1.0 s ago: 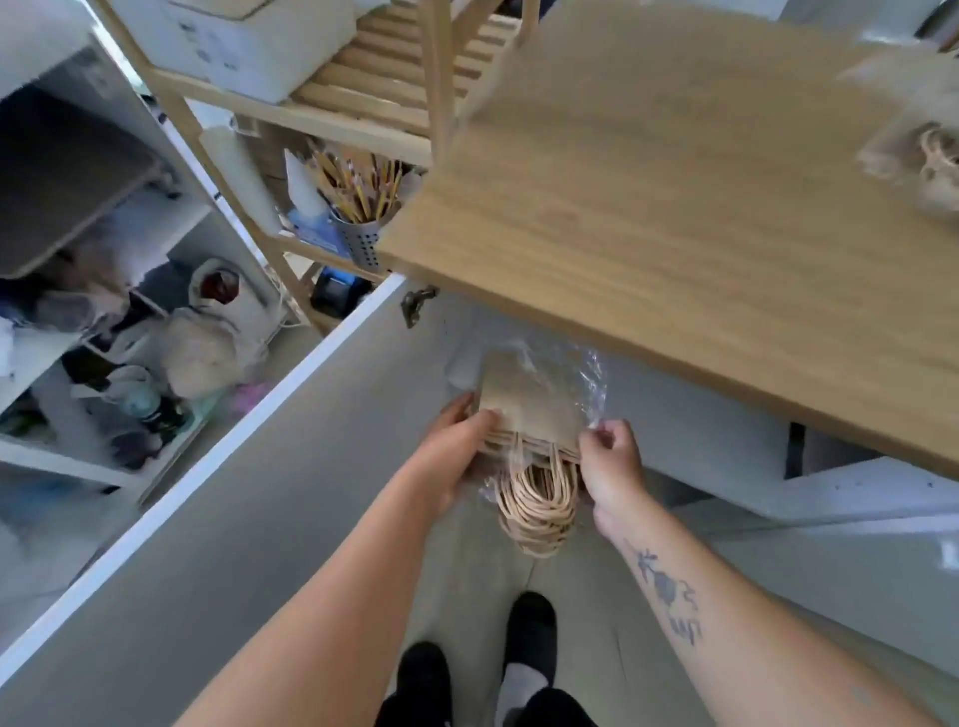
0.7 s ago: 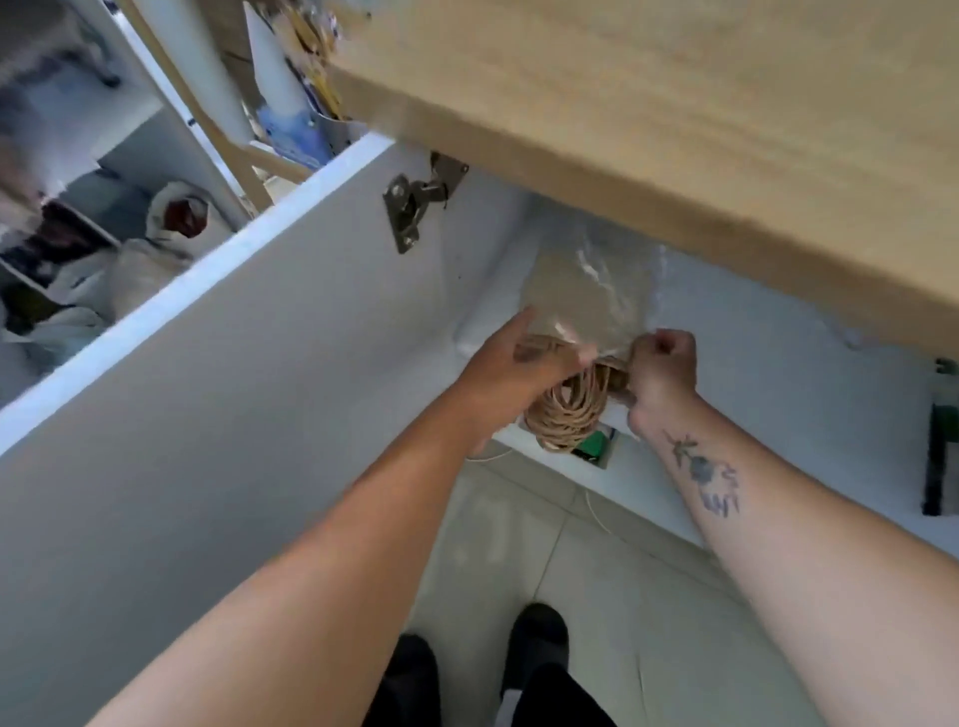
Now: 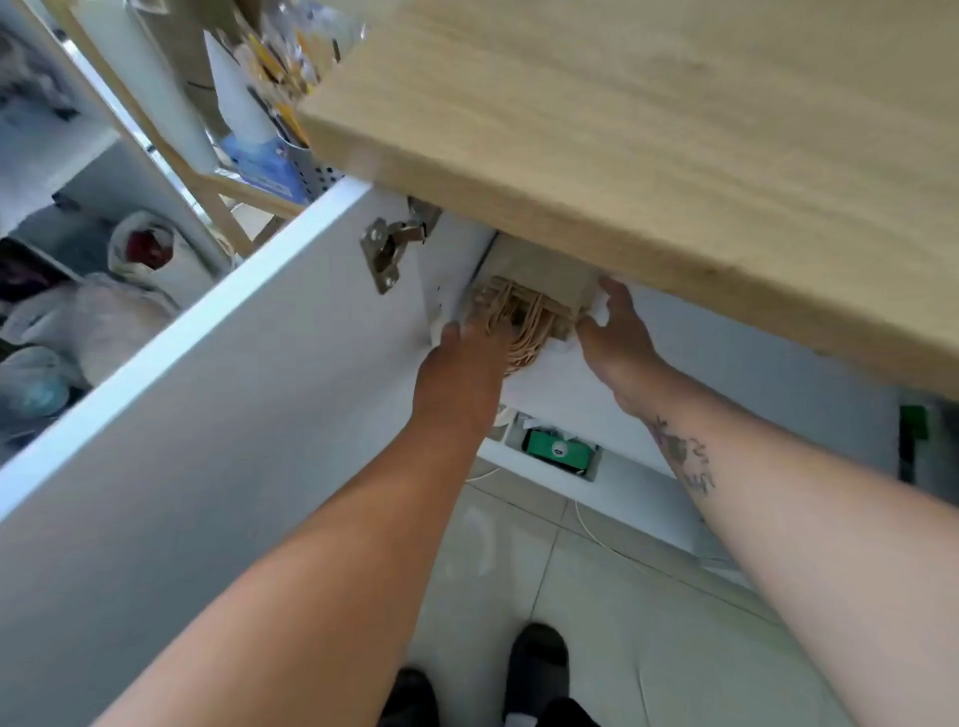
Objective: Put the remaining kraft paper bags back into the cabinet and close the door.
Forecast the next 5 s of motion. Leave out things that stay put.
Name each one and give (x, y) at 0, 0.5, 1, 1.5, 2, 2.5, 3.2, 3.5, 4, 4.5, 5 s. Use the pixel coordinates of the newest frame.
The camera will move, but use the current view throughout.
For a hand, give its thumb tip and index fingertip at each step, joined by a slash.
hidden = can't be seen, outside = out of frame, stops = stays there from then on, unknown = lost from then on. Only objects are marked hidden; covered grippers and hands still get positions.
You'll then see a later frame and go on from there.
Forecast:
small bundle of kraft paper bags: (527, 297) (546, 320) stops
large kraft paper bags in clear plastic: outside outside outside outside outside outside outside outside outside (661, 432) (664, 354)
left hand: (479, 368)/(500, 308) (588, 441)/(592, 447) outside outside outside outside outside/(927, 372) outside/(805, 653) (668, 721)/(607, 671) (609, 419)/(577, 389) (631, 454)/(602, 387)
right hand: (585, 313)/(603, 287) (803, 367)/(775, 413) outside outside outside outside outside outside outside (712, 462)/(729, 447) (730, 369)/(783, 359)

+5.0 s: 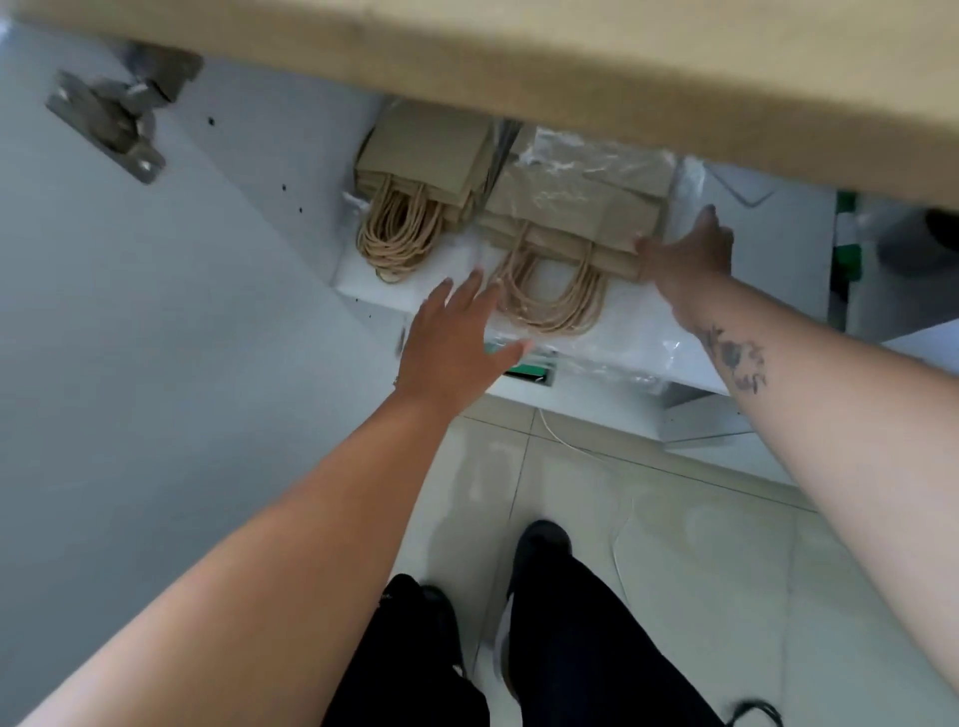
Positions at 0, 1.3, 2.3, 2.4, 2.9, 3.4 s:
white cabinet door: (135, 390) outside (570, 624) (617, 566) (774, 396) (675, 238)
left hand: (527, 338)/(496, 274) outside (487, 576)/(509, 361) (569, 508)/(566, 285) (707, 260)/(616, 182) outside
right hand: (634, 234)/(696, 215) outside outside/(846, 622) (943, 722)/outside outside outside

